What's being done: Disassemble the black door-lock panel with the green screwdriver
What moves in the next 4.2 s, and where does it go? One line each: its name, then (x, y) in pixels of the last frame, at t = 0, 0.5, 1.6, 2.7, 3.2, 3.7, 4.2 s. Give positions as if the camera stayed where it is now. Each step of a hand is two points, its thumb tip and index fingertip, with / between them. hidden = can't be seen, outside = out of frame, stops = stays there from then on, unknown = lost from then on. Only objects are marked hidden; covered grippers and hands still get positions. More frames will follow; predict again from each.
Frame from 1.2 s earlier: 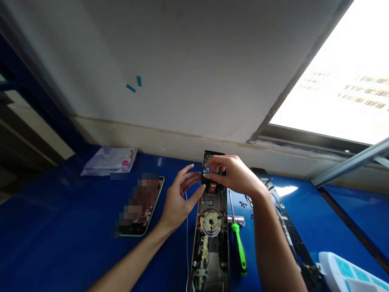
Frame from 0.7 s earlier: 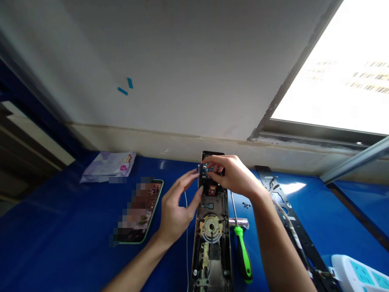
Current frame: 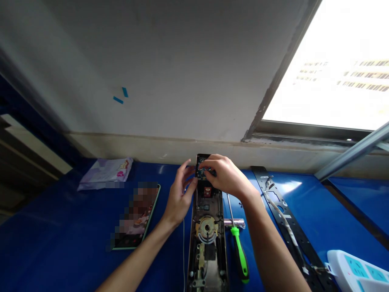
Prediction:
left hand: (197, 178)/(191, 161) (200, 179)/(190, 162) (202, 188)/(192, 166) (202, 186)/(194, 168) stops

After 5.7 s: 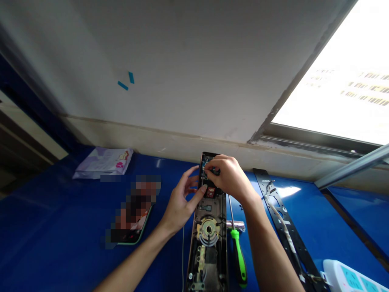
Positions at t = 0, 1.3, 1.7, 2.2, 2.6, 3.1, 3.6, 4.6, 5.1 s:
thin white connector cable: (183, 246) (183, 246) (183, 246) (183, 246) (183, 246) (183, 246) (183, 246) (184, 239) (187, 233)
left hand: (206, 185)/(200, 168) (207, 186)/(199, 168) (209, 188)/(201, 168) (209, 188)/(201, 167) (208, 187)/(201, 167) (208, 187)/(201, 168) (208, 187)/(201, 167) (185, 184)/(187, 179) (190, 180)/(189, 181)
right hand: (208, 170)/(203, 172) (208, 170)/(205, 173) (207, 169)/(204, 174) (207, 170)/(205, 175) (206, 170)/(204, 175) (208, 170)/(207, 174) (209, 171)/(211, 176) (207, 177)/(206, 177) (210, 175)/(200, 171)

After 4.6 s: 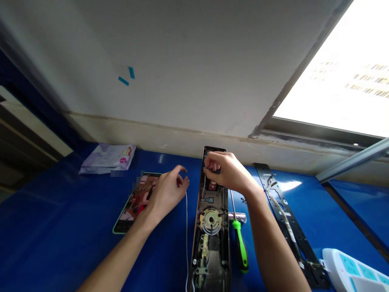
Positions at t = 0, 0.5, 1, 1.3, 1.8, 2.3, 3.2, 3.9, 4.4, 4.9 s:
thin white connector cable: (187, 230) (190, 223) (199, 218) (199, 217) (197, 219) stops
left hand: (187, 177)/(189, 173) (192, 173)/(191, 174) (191, 171)/(184, 164) (195, 170)/(190, 165) (201, 177)/(200, 163) (203, 175)/(197, 160) (200, 174)/(194, 165) stops
right hand: (209, 170)/(208, 170) (212, 169)/(202, 164) (209, 164)/(204, 166) (211, 168)/(205, 168) (209, 169)/(203, 172) (210, 170)/(204, 176) (210, 169)/(202, 167) (207, 177)/(206, 167) (208, 176)/(206, 164) (206, 174)/(204, 173)

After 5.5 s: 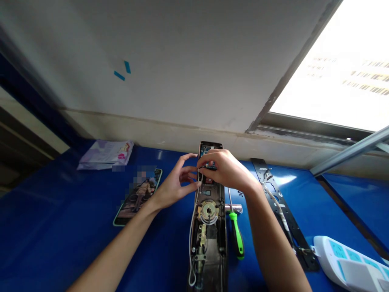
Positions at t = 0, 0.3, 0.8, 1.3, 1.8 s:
thin white connector cable: (193, 214) (193, 215) (194, 221) (197, 226) (198, 239)
left hand: (204, 184)/(197, 158) (203, 190)/(198, 160) (201, 205)/(196, 175) (204, 217)/(198, 184) (203, 250)/(200, 199)
right hand: (202, 169)/(197, 170) (203, 172)/(197, 171) (202, 179)/(196, 180) (202, 205)/(197, 205) (202, 241)/(200, 238)

